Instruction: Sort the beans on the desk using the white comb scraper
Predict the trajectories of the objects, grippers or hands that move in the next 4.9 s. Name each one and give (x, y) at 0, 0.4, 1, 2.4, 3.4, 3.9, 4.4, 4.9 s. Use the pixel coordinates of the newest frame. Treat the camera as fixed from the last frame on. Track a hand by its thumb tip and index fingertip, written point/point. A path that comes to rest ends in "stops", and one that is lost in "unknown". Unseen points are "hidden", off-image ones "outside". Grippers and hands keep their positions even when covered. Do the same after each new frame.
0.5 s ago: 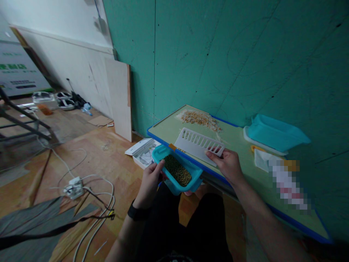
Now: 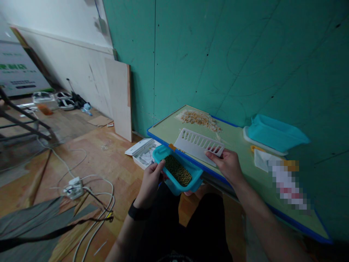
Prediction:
white comb scraper: (198, 146) (198, 147) (192, 155) (193, 150) (202, 140) (201, 140) (198, 133) (202, 131)
teal container with beans: (178, 170) (178, 170) (182, 178) stops
left hand: (166, 160)/(164, 172) (166, 160)/(164, 172) (170, 169)/(168, 182) (169, 169)/(166, 182) (168, 170)/(167, 182) (168, 170)/(168, 181) (169, 170)/(166, 182) (170, 171)/(167, 183)
right hand: (205, 152)/(206, 151) (206, 154)/(206, 153) (201, 163)/(199, 161) (207, 161)/(201, 156) (205, 149)/(205, 157) (204, 149)/(203, 156) (201, 143)/(201, 149) (203, 137)/(202, 138)

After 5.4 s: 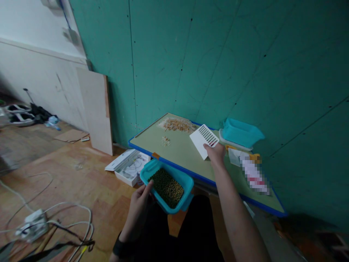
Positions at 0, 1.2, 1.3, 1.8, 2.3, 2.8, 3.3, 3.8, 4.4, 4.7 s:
white comb scraper: (203, 139) (173, 131) (173, 131) (169, 133) (168, 135) (166, 137) (169, 142) (175, 150) (164, 144) (154, 144)
teal container with beans: (167, 186) (157, 177) (156, 177) (156, 175) (155, 175) (155, 173) (156, 174) (158, 175) (141, 171) (148, 177)
small batch of yellow beans: (166, 140) (165, 142) (165, 142) (164, 144) (163, 147) (164, 150) (164, 153) (160, 172) hidden hidden
left hand: (153, 180)/(151, 195) (144, 173)/(143, 184) (143, 172)/(142, 183) (143, 171)/(141, 183) (143, 170)/(142, 181) (143, 168)/(140, 180) (143, 168)/(140, 180) (144, 169)/(143, 181) (126, 167)/(124, 179) (133, 172)/(131, 184)
right hand: (205, 145)/(207, 144) (177, 133)/(180, 132) (176, 133)/(179, 132) (173, 134)/(177, 133) (172, 136)/(175, 135) (172, 139)/(173, 136) (176, 144)/(178, 141) (180, 153)/(183, 150) (169, 145)/(173, 144) (159, 153)/(159, 148)

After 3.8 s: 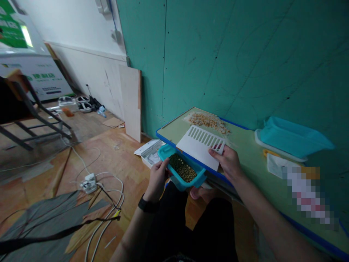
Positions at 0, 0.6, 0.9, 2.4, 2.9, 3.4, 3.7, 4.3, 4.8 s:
white comb scraper: (201, 146) (190, 138) (181, 136) (230, 138) (242, 139) (249, 136) (236, 128) (201, 111) (198, 113)
teal container with beans: (182, 167) (167, 160) (173, 167) (198, 195) (197, 196) (196, 196) (197, 199) (172, 185) (171, 181)
left hand: (170, 158)/(168, 169) (155, 154)/(152, 165) (160, 159)/(157, 170) (185, 184)/(179, 194) unknown
right hand: (208, 149)/(210, 147) (196, 140)/(199, 139) (186, 146)/(185, 141) (241, 150)/(236, 145) (249, 146)/(249, 144) (252, 140)/(255, 139) (238, 133)/(241, 131) (204, 115)/(206, 114) (201, 116)/(204, 114)

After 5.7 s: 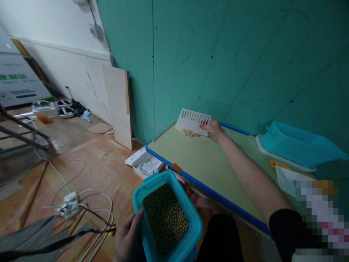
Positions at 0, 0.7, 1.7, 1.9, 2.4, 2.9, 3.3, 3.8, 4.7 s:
teal container with beans: hidden (167, 218) (168, 217) (167, 216) (167, 216) (167, 215) (167, 215) (168, 220) (175, 227)
small batch of yellow beans: (191, 134) (191, 135) (191, 136) (191, 136) (191, 136) (192, 136) (193, 136) (193, 138) (196, 146)

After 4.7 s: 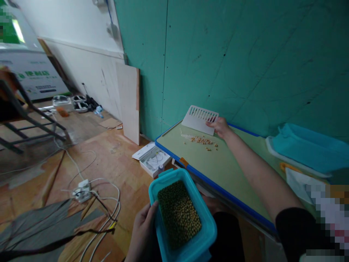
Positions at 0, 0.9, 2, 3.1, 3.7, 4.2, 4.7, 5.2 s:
white comb scraper: (200, 119) (207, 122) (239, 148) (228, 182) (241, 148) (239, 147) (239, 147) (233, 152)
teal container with beans: (182, 215) (183, 212) (206, 203) (204, 201) (200, 199) stops
left hand: (161, 201)/(163, 211) (163, 199)/(165, 206) (193, 197)/(190, 207) (191, 186)/(186, 197) (187, 187)/(184, 198) (188, 191)/(184, 201) (187, 191)/(184, 202) (186, 188)/(184, 200)
right hand: (203, 123)/(206, 119) (212, 127)/(214, 123) (246, 155)/(247, 153) (240, 194)/(233, 187) (248, 154)/(249, 152) (245, 155)/(245, 153) (244, 154)/(244, 151) (239, 159)/(239, 156)

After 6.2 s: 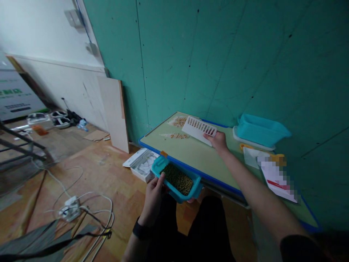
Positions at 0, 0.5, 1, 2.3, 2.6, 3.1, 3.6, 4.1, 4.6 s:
white comb scraper: (199, 130) (198, 133) (197, 134) (193, 138) (193, 138) (193, 140) (201, 145) (204, 176) (192, 149)
teal container with beans: (177, 179) (178, 178) (177, 178) (177, 179) (177, 179) (178, 179) (178, 178) (186, 186) (167, 174)
left hand: (165, 173)/(164, 185) (166, 174)/(167, 184) (166, 174)/(166, 185) (166, 174)/(165, 185) (165, 174)/(164, 185) (165, 174)/(164, 186) (167, 175)/(167, 183) (174, 179)/(174, 188) (156, 167)/(156, 178)
right hand: (203, 134)/(205, 131) (202, 137)/(203, 135) (201, 137)/(203, 135) (197, 141)/(199, 138) (197, 142)/(199, 139) (198, 143)/(200, 140) (206, 150)/(207, 149) (213, 183)/(208, 179) (198, 156)/(198, 156)

